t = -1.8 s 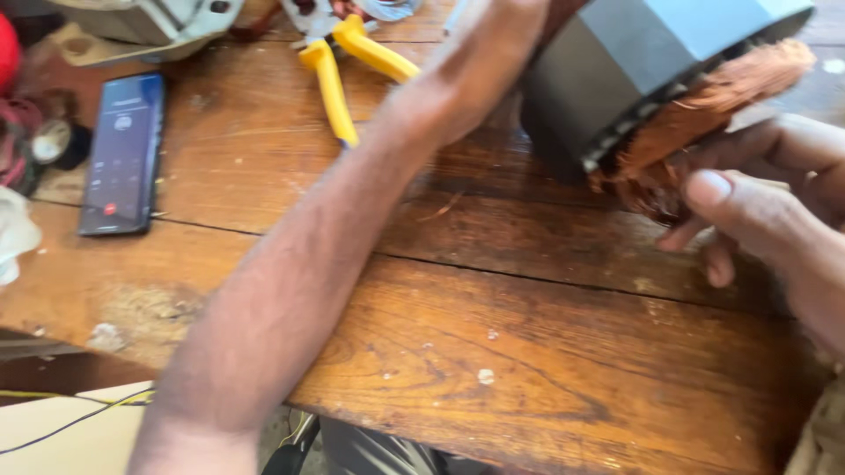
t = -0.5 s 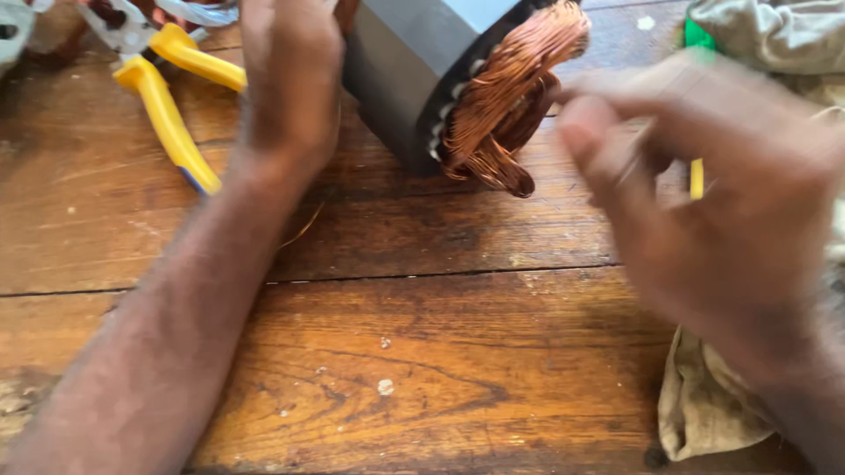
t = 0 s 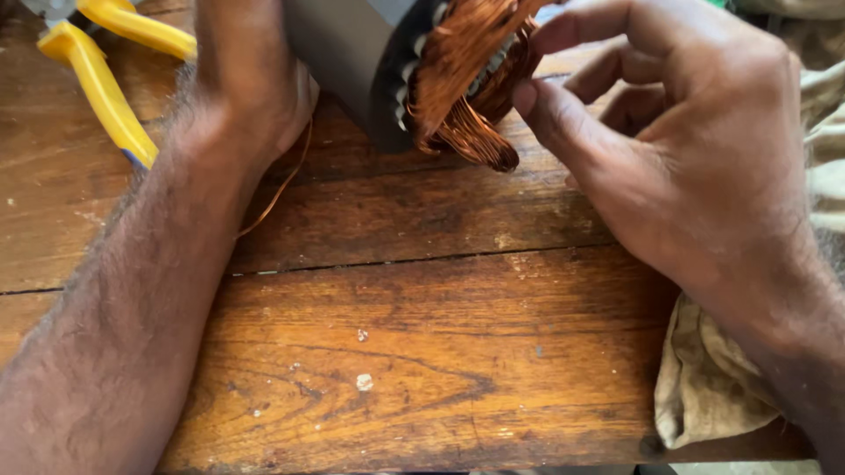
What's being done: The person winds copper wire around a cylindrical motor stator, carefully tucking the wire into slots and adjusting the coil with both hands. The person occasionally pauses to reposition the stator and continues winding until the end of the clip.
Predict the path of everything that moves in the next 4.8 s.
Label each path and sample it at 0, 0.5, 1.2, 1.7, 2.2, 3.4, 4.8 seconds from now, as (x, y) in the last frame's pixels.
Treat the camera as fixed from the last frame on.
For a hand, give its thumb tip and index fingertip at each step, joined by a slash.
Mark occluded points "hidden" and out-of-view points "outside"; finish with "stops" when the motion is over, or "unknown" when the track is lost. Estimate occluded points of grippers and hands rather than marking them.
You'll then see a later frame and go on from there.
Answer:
grey motor stator with copper windings: (393, 46) (379, 70) (363, 61) (348, 66) (348, 66) (338, 42) outside
right hand: (531, 69)/(542, 35) (514, 87)/(503, 74) (497, 105)/(444, 53) (509, 94)/(458, 77) (522, 106)/(513, 101) (472, 82)/(459, 61) (466, 156)/(467, 112)

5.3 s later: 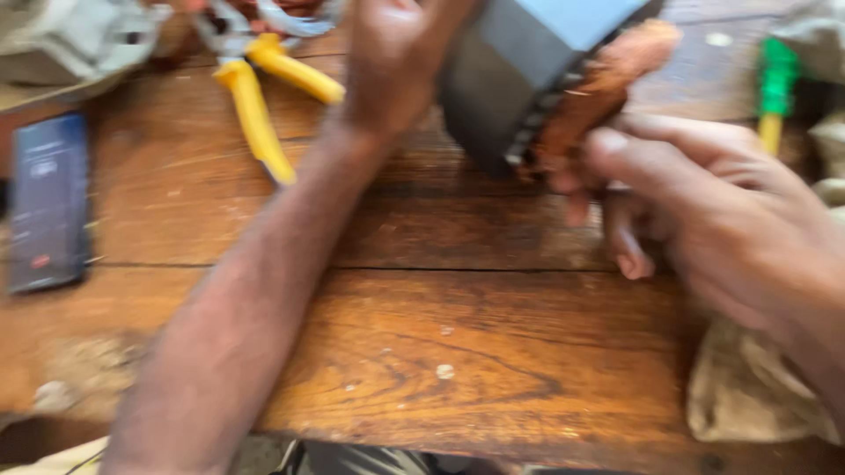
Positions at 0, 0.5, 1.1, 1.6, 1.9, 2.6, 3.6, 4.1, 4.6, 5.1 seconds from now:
grey motor stator with copper windings: (544, 69) (524, 81) (503, 96) (500, 96) (509, 90) (529, 95) (504, 103) (486, 105) stops
left hand: outside/(458, 32) outside/(448, 8) (440, 62)/(429, 80) (458, 55)/(459, 77) (441, 53)/(437, 65) (462, 2)/(426, 34) (442, 8)/(435, 37) (422, 24)/(422, 53) (409, 24)/(416, 57) (399, 11)/(415, 50)
right hand: (606, 145)/(565, 169) (575, 169)/(545, 175) (601, 151)/(601, 130) (573, 132)/(631, 162) (604, 146)/(631, 164) (542, 215)/(542, 171) (644, 132)/(656, 126) (643, 141)/(659, 137) (648, 143)/(665, 127) (651, 140)/(658, 138)

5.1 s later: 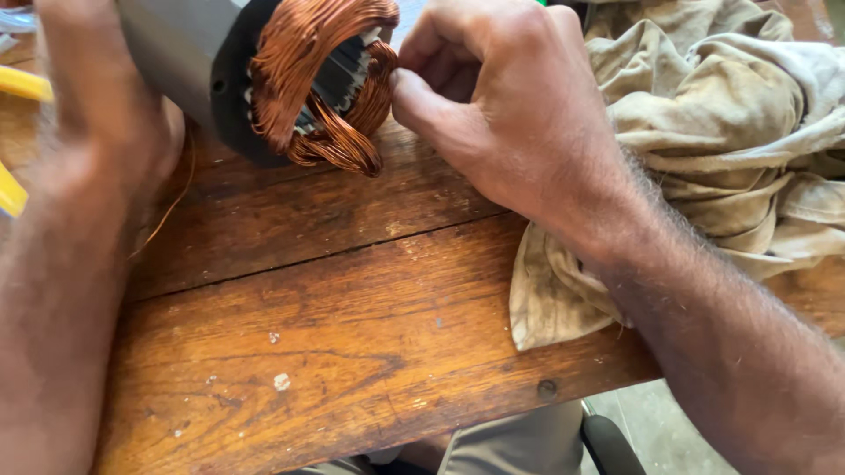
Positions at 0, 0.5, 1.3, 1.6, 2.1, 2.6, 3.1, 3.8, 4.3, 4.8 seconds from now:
grey motor stator with copper windings: (244, 63) (259, 52) (262, 34) (259, 22) (257, 21) (308, 11) outside outside (291, 17) (270, 47)
left hand: outside/(156, 13) outside outside outside outside outside outside outside outside outside
right hand: (403, 68)/(410, 65) (399, 82)/(375, 62) (388, 139)/(379, 55) (396, 140)/(387, 54) (385, 107)/(377, 60) (409, 88)/(402, 47) (440, 62)/(423, 29) (415, 74)/(402, 26) (370, 102)/(354, 57) (349, 94)/(374, 132)

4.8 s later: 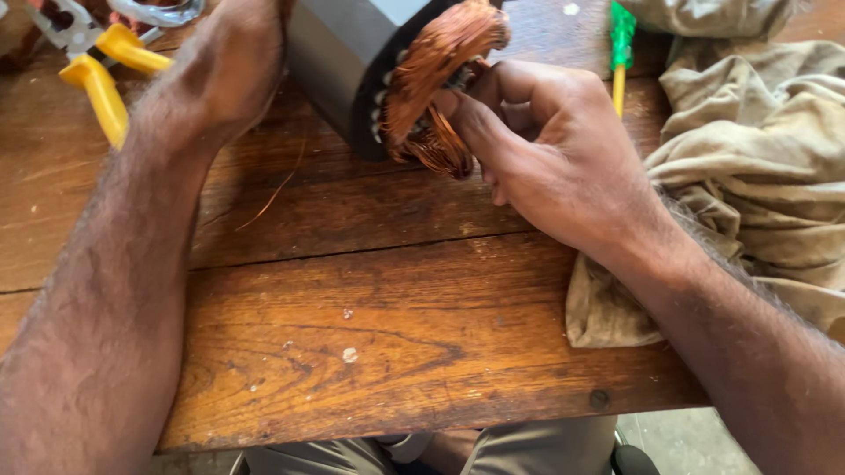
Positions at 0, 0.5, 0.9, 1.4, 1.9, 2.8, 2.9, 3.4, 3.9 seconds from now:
grey motor stator with copper windings: (380, 59) (379, 59) (381, 42) (381, 44) (384, 43) (368, 60) (370, 64) (377, 71) (381, 59)
left hand: outside outside outside outside outside/(277, 11) outside/(266, 15) outside/(269, 20) outside/(288, 24) outside/(297, 10)
right hand: (450, 106)/(462, 142) (472, 129)/(470, 151) (454, 116)/(424, 141) (424, 158)/(440, 125) (445, 154)/(462, 141) (542, 75)/(526, 62) (510, 102)/(490, 75) (489, 126)/(475, 65) (489, 125)/(472, 63)

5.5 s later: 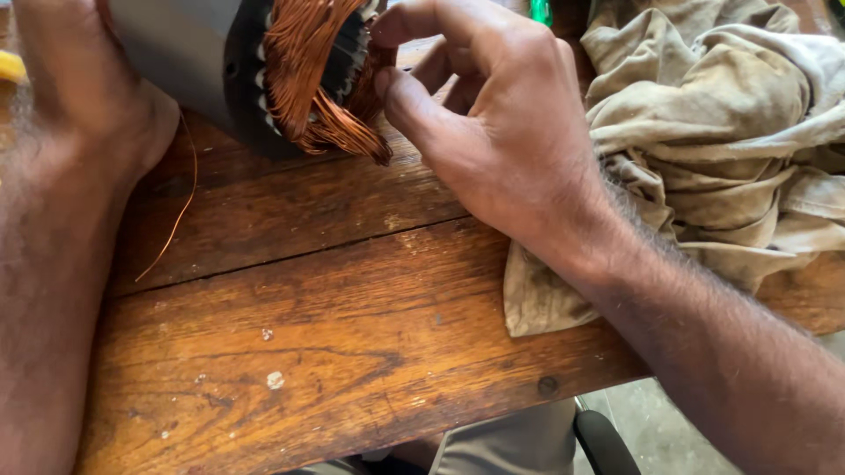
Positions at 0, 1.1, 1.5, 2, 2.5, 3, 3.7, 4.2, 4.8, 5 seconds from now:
grey motor stator with copper windings: (244, 55) outside outside outside outside outside outside outside (221, 36) (221, 36)
large crumpled beige cloth: (700, 152) (700, 152) (700, 152) (700, 152) (700, 152) (700, 152) (700, 152) (700, 152) (682, 167) (829, 127)
right hand: (389, 73)/(378, 28) (391, 111)/(365, 117) (334, 118)/(341, 120) (328, 157)/(339, 165) (339, 205)/(341, 146) (331, 196)/(343, 146) (339, 122)/(343, 65) (332, 130)/(312, 87) outside outside

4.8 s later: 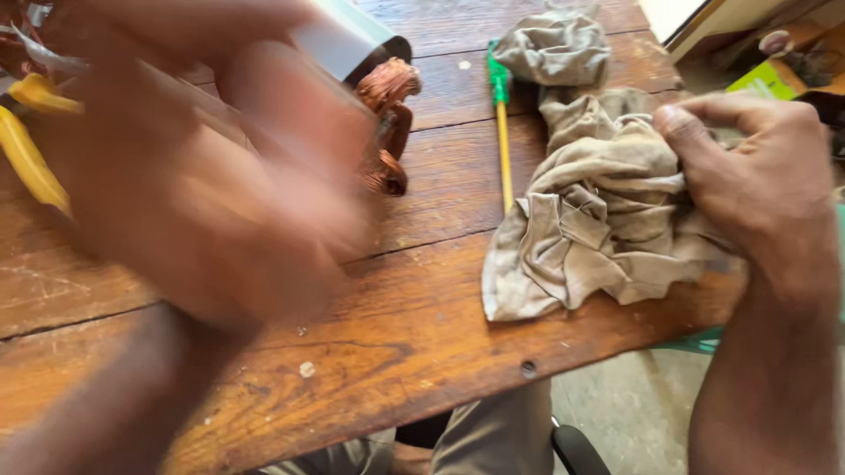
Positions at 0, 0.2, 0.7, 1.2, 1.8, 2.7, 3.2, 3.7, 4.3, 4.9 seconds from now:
large crumpled beige cloth: (614, 205) (701, 177) (696, 354) outside outside (631, 193) (620, 191) (612, 188) (635, 203) (693, 205)
left hand: (335, 122)/(317, 46) (619, 313)/(619, 257) (624, 357)/(692, 328) outside outside/(625, 422) outside outside outside outside (59, 253)/(38, 196)
right hand: (687, 101)/(694, 93) (826, 154)/(794, 157) (770, 398)/(773, 387) outside outside/(818, 473) (667, 186)/(651, 176) unknown

